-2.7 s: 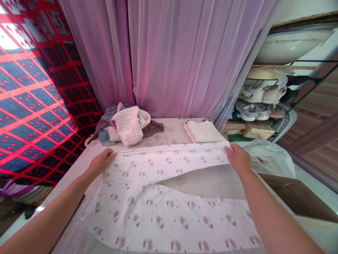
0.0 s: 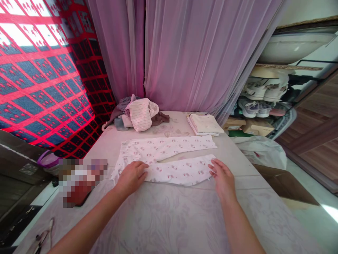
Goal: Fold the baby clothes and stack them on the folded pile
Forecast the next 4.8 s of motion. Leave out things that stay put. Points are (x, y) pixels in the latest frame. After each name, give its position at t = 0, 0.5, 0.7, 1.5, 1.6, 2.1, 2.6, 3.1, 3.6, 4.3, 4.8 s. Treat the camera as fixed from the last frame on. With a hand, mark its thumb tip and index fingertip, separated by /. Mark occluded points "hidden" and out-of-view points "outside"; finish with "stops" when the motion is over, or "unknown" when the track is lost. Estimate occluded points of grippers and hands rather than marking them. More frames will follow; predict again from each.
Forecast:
white patterned baby pants: (153, 159) (157, 158) (156, 160) (162, 156) (163, 156) (160, 164) (159, 165) (156, 164) (153, 165) (151, 166) (148, 168)
left hand: (146, 175)/(149, 170) (160, 175)/(159, 180) (160, 175)/(160, 179) (160, 165)/(159, 164) (159, 163)/(158, 165) (153, 154)/(152, 157) (131, 141)/(129, 143) (127, 150)/(121, 149) (117, 161)/(115, 152) (136, 168)/(139, 169) (136, 171)/(137, 167)
right hand: (212, 164)/(212, 162) (176, 155)/(172, 152) (177, 155)/(173, 153) (212, 146)/(213, 148) (213, 144)/(214, 146) (218, 147)/(220, 144) (211, 140)/(213, 142) (188, 146)/(185, 144) (161, 157)/(161, 149) (132, 144)/(134, 143) (130, 141)/(131, 141)

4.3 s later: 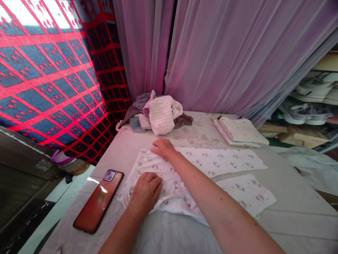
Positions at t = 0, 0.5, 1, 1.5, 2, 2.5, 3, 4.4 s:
white patterned baby pants: (177, 180) (173, 182) (181, 179) (183, 175) stops
left hand: (161, 183)/(163, 183) (159, 185)/(159, 180) (160, 183)/(157, 167) (170, 157)/(164, 148) (169, 158)/(163, 147) stops
right hand: (151, 149)/(154, 147) (149, 145)/(150, 144) (174, 159)/(171, 150) (216, 158)/(214, 150) (249, 153)/(251, 154) (254, 150)/(254, 146) (241, 157)/(239, 150) (251, 149)/(248, 144)

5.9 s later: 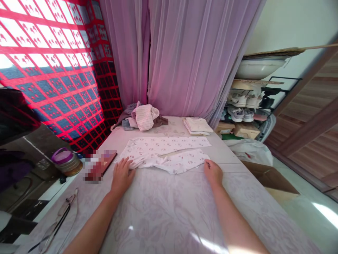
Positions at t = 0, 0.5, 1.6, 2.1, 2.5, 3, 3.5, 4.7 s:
left hand: (134, 168)/(133, 162) (130, 167)/(131, 165) (129, 167)/(128, 167) (129, 167)/(129, 169) (130, 167)/(129, 169) (130, 168)/(129, 168) (129, 166)/(129, 167) (129, 166)/(129, 165)

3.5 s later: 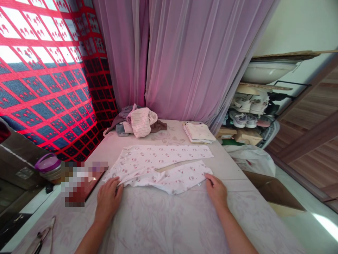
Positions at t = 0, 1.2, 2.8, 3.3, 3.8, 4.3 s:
white patterned baby pants: (157, 166) (158, 165) (156, 168) (155, 169) (148, 168) (149, 167)
left hand: (121, 185)/(121, 185) (122, 184)/(121, 182) (120, 184)/(121, 181) (117, 191)/(122, 189) (118, 190)/(124, 189) (144, 184)/(143, 182)

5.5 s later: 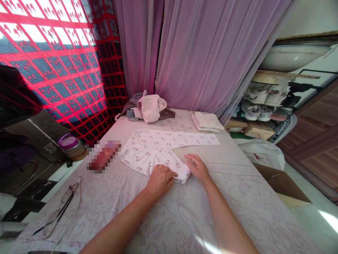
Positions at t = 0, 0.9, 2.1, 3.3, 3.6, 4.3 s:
left hand: (174, 179)/(178, 176) (166, 152)/(167, 149) (165, 152)/(168, 152) (159, 142)/(160, 140) (139, 129)/(135, 129) (136, 129)/(137, 127)
right hand: (185, 162)/(183, 157) (182, 151)/(178, 148) (173, 143)/(173, 137) (202, 136)/(206, 135) stops

